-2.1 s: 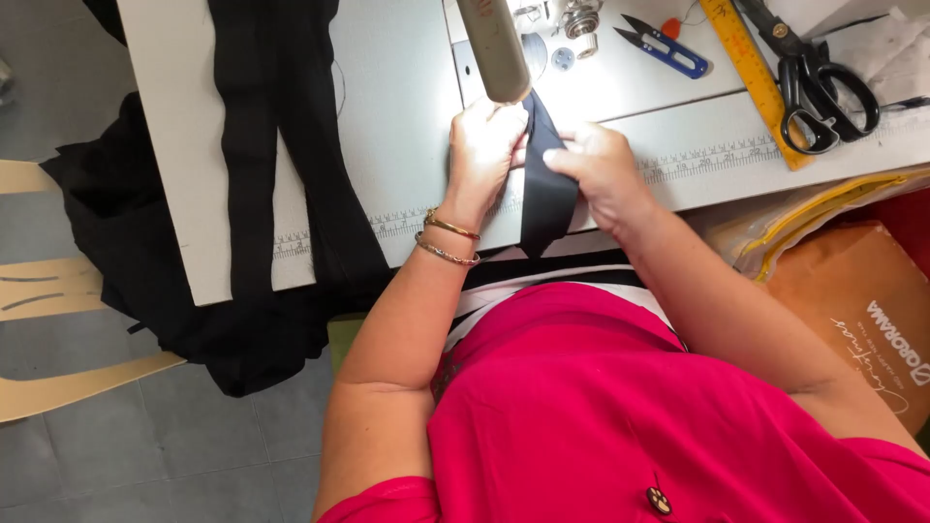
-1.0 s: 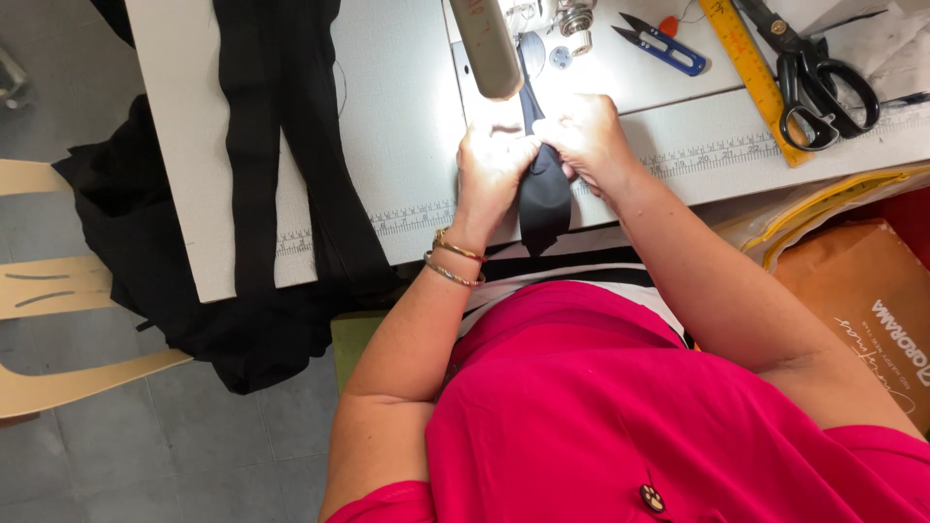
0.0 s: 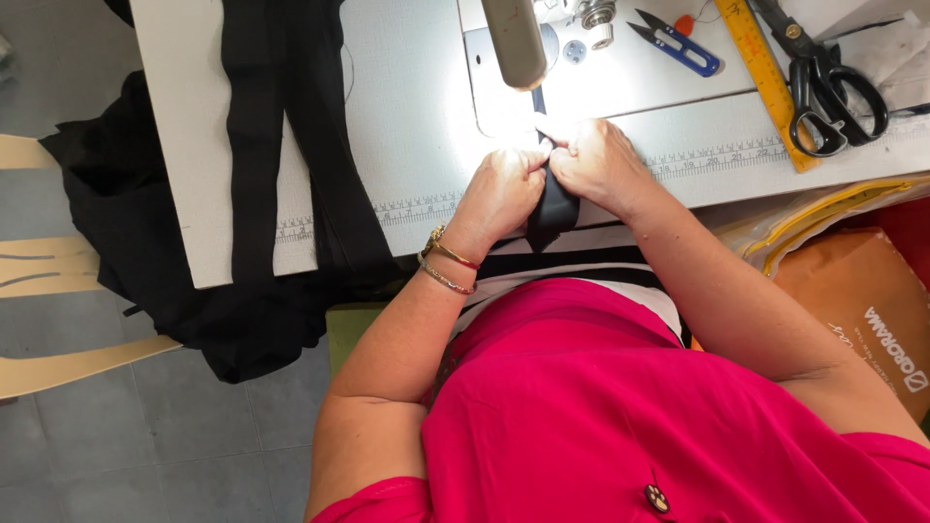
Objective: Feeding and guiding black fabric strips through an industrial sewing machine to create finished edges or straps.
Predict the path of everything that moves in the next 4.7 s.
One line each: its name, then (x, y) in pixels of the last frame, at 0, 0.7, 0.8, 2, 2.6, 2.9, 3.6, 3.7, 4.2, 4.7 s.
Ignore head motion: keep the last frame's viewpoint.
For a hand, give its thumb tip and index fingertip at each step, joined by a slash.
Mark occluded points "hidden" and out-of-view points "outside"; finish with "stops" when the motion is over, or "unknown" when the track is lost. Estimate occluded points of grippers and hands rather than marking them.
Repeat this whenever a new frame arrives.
black fabric strip: (551, 182) (540, 189) (542, 183) (547, 159) (551, 170) (550, 172) (548, 182) (548, 180) (540, 184) (536, 173)
left hand: (538, 174)/(554, 159) (534, 136)/(532, 163) (531, 133)/(526, 155) (537, 101)/(534, 94) (538, 115)/(528, 103) (529, 121)/(529, 94) (536, 155)/(531, 166) (529, 156)/(533, 168) (521, 145)/(535, 151) (524, 117)/(514, 115)
right hand: (561, 155)/(570, 169) (533, 139)/(554, 144) (532, 141)/(555, 132) (566, 161)/(552, 128) (559, 127)/(561, 106) (555, 148)/(546, 131) (550, 145)/(558, 153) (557, 146)/(566, 154) (541, 136)/(558, 150) (527, 102)/(535, 101)

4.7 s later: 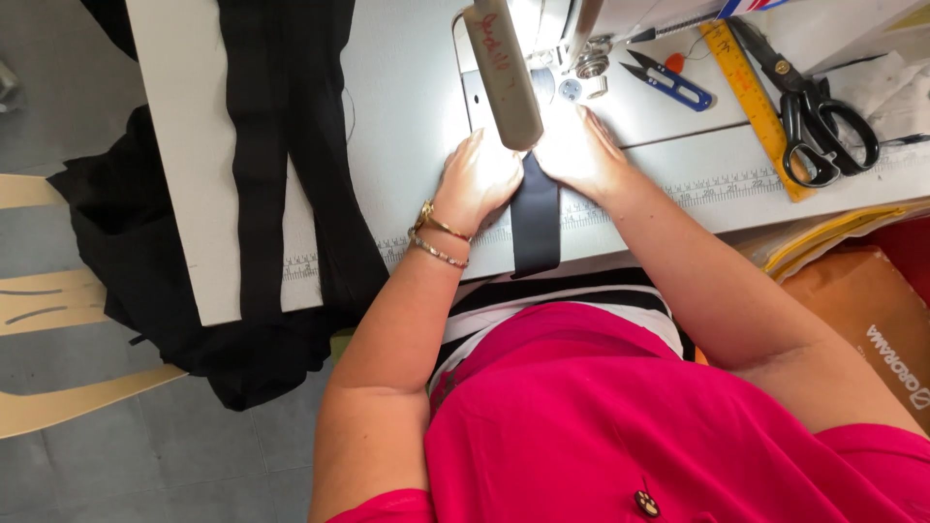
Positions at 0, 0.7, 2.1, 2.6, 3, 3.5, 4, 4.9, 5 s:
black fabric strip: (535, 203) (560, 198) (545, 214) (546, 222) (544, 230) (534, 225) (538, 207) (549, 187) (548, 187)
left hand: (522, 152)/(512, 148) (544, 140)/(517, 146) (530, 185)/(534, 184) (527, 194)/(528, 199) (527, 144)/(521, 154) (516, 151)/(518, 163) (491, 141)/(491, 131) (533, 141)/(526, 131) (535, 146)/(521, 130)
right hand: (525, 137)/(532, 135) (570, 194)/(557, 155) (551, 169)/(551, 163) (545, 174)/(563, 187) (543, 180)/(558, 194) (548, 190)/(550, 194) (552, 145)/(547, 155) (564, 210)/(554, 177) (567, 211)/(556, 185)

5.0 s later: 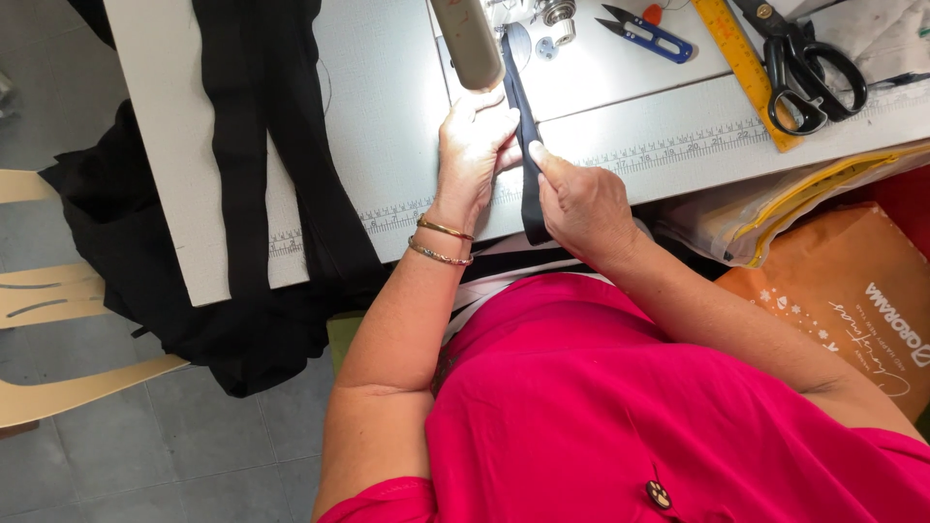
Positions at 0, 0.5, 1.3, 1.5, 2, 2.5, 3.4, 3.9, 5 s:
black fabric strip: (529, 153) (541, 170) (530, 180) (529, 181) (528, 197) (527, 176) (536, 134) (529, 133) (533, 146)
left hand: (514, 111)/(500, 97) (525, 131)/(512, 106) (519, 137)/(527, 129) (513, 150)/(523, 155) (503, 148)/(519, 156) (494, 123)/(486, 165) (488, 114)/(492, 129) (520, 101)/(494, 114) (529, 121)/(506, 87)
right hand: (547, 174)/(535, 149) (537, 120)/(555, 138) (535, 137)/(532, 125) (527, 139)/(535, 146) (518, 139)/(536, 150) (512, 127)/(523, 135) (533, 123)/(568, 111) (551, 141)/(533, 114) (538, 146)/(552, 156)

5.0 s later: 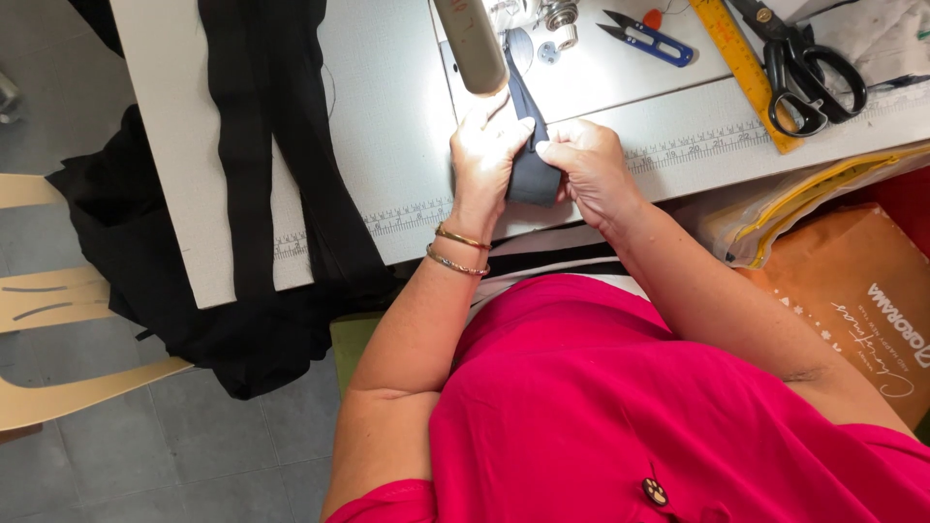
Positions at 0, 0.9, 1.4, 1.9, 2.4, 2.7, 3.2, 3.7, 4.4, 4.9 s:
black fabric strip: (533, 148) (528, 148) (526, 163) (522, 124) (518, 116) (520, 124) (517, 123) (517, 146) (527, 118) (535, 119)
left hand: (530, 124)/(507, 91) (519, 159)/(523, 169) (508, 163)/(516, 168) (507, 100)/(495, 78) (504, 106)/(480, 72) (473, 93)/(482, 78) (477, 93)/(487, 86) (462, 103)/(471, 93) (516, 100)/(505, 90) (518, 111)/(504, 97)
right hand: (539, 148)/(553, 158) (538, 159)/(534, 148) (535, 161)/(549, 171) (548, 174)/(543, 175) (542, 174)/(536, 172) (539, 169)/(530, 156) (529, 155)/(516, 140) (529, 116)/(523, 119) (539, 138)/(520, 121) (561, 114)/(552, 128)

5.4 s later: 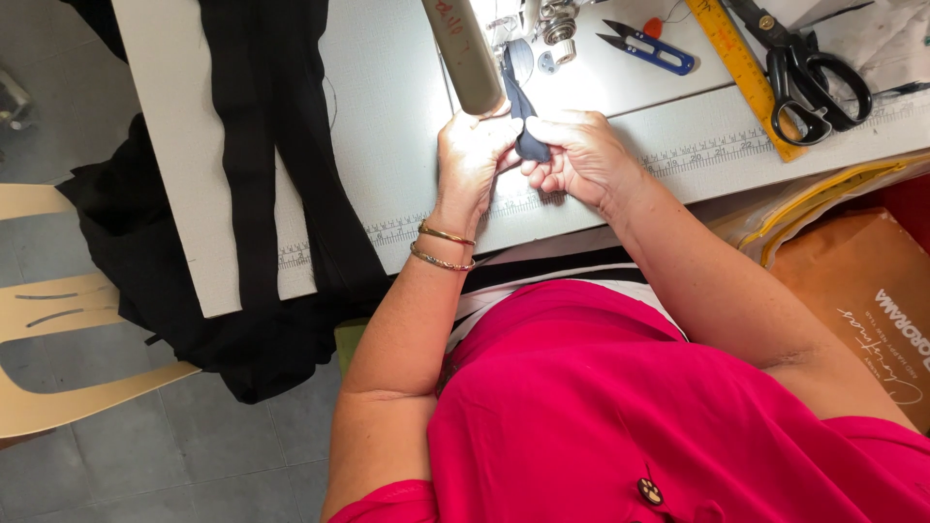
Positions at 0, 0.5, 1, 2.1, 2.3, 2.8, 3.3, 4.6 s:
left hand: (519, 126)/(503, 111) (525, 126)/(508, 111) (518, 132)/(505, 110) (522, 156)/(524, 147) (520, 152)/(525, 136) (511, 137)/(509, 109) (499, 136)/(508, 122) (507, 145)/(524, 148)
right hand: (529, 119)/(525, 137) (531, 142)/(534, 152) (528, 156)/(526, 144) (527, 161)/(540, 166) (523, 161)/(542, 171) (519, 142)/(536, 158) (518, 137)/(526, 140) (568, 167)/(523, 134)

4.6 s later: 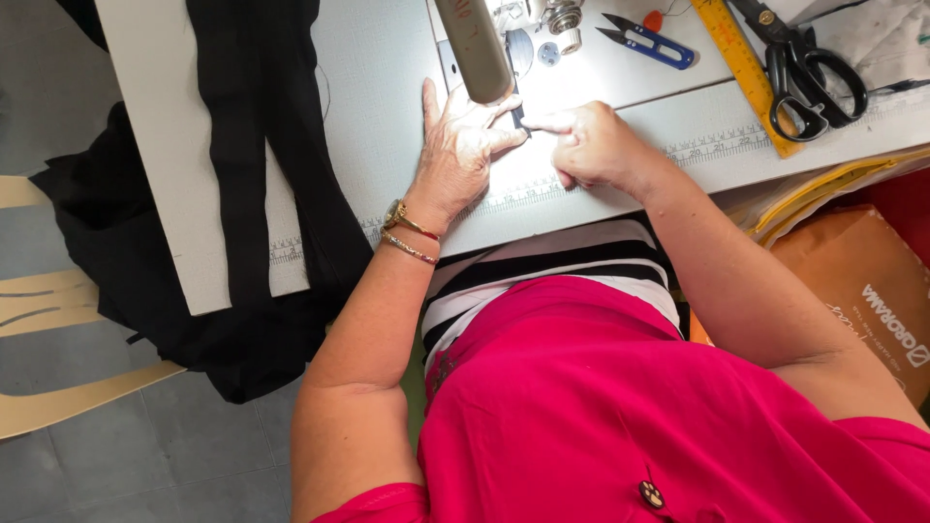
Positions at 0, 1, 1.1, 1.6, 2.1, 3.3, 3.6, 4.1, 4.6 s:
left hand: (510, 139)/(526, 143) (478, 130)/(506, 136) (492, 133)/(509, 144) (503, 137)/(514, 143) (484, 132)/(508, 140) (461, 110)/(494, 92) (463, 100)/(499, 85) (476, 100)/(496, 102) (478, 102)/(505, 94)
right hand: (571, 162)/(525, 128) (573, 147)/(536, 131) (570, 135)/(537, 116) (558, 135)/(520, 129) (552, 148)/(510, 139) (555, 115)/(537, 90) (529, 90)/(528, 101) (536, 98)/(531, 81) (555, 112)/(529, 88)

